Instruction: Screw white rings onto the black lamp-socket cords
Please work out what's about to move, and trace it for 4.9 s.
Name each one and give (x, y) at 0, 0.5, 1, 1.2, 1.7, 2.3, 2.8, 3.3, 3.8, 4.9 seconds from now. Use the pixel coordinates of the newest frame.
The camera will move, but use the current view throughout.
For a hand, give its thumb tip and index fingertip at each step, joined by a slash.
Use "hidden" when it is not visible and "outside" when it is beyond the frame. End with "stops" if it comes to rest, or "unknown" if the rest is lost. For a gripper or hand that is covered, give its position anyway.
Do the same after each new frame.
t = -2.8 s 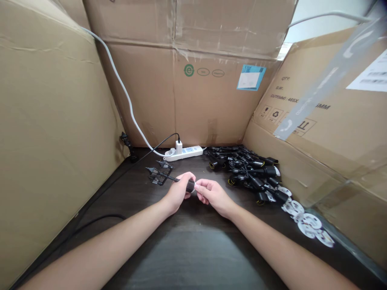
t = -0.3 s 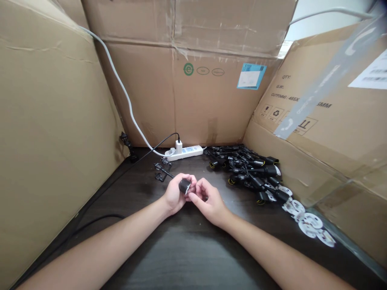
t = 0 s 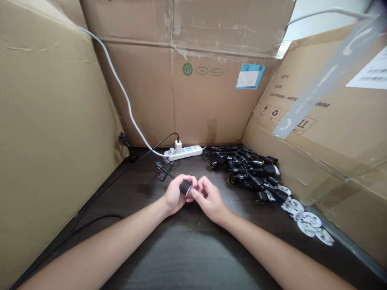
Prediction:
white socket ring: (189, 191) (189, 192) (193, 186) (194, 183) (195, 185) stops
left hand: (191, 176)/(192, 188) (191, 177)/(192, 188) (189, 174)/(192, 182) stops
right hand: (191, 191)/(202, 193) (190, 192)/(201, 192) (191, 191)/(193, 192) (191, 189)/(190, 188) (193, 184)/(193, 190) (194, 183)/(197, 192) (195, 183)/(197, 191) (193, 188)/(194, 191) (194, 187)/(195, 190) (194, 183)/(194, 189)

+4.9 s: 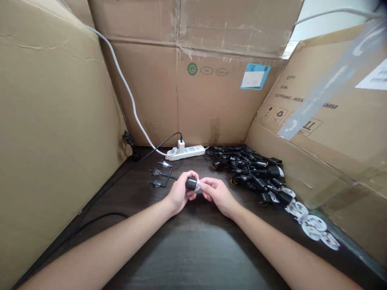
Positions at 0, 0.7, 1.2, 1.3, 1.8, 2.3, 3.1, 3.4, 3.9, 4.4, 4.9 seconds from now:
black lamp socket with three-pronged stem: (190, 184) (189, 181) (187, 180) (187, 180) (187, 180) (187, 180) (192, 181) (192, 181) (191, 182) (192, 185) (198, 181)
right hand: (198, 183)/(197, 189) (201, 180)/(203, 188) (201, 186)/(202, 190) (202, 187)/(202, 190) (202, 187)/(204, 191) (203, 186)/(205, 190) (199, 187)/(200, 190) (198, 187)/(199, 190) (196, 189)/(195, 188) (195, 192)/(197, 186) (195, 188)/(198, 181)

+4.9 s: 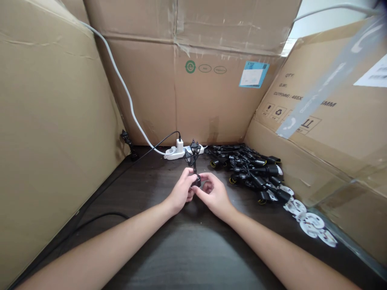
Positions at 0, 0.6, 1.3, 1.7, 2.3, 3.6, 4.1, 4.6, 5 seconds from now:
black lamp socket with three-pronged stem: (197, 180) (202, 179) (202, 177) (203, 176) (204, 175) (206, 176) (206, 176) (204, 177) (201, 177)
white socket ring: (195, 183) (195, 179) (196, 176) (197, 178) (197, 175) (201, 176) (201, 176) (198, 175) (195, 175)
left hand: (198, 175)/(196, 177) (196, 176)/(194, 177) (199, 174)/(195, 182) (199, 181)/(197, 181) (200, 176)/(197, 180) (205, 179)/(203, 182) (204, 179)/(205, 183) (198, 176)/(202, 181) (197, 174)/(196, 181)
right hand: (194, 188)/(197, 180) (197, 183)/(198, 177) (197, 180)/(196, 175) (198, 177)/(197, 176) (199, 177)/(198, 172) (204, 175)/(202, 179) (203, 175)/(202, 177) (200, 182)/(199, 171) (197, 182)/(197, 171)

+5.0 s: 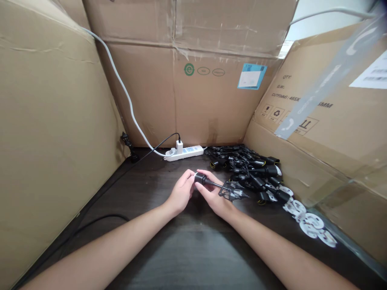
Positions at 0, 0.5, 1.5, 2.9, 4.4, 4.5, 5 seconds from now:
left hand: (196, 175)/(196, 182) (196, 180)/(196, 183) (202, 178)/(200, 180) stops
right hand: (197, 184)/(196, 172) (198, 182)/(197, 174) (202, 179)/(202, 173) (206, 175)/(205, 178) stops

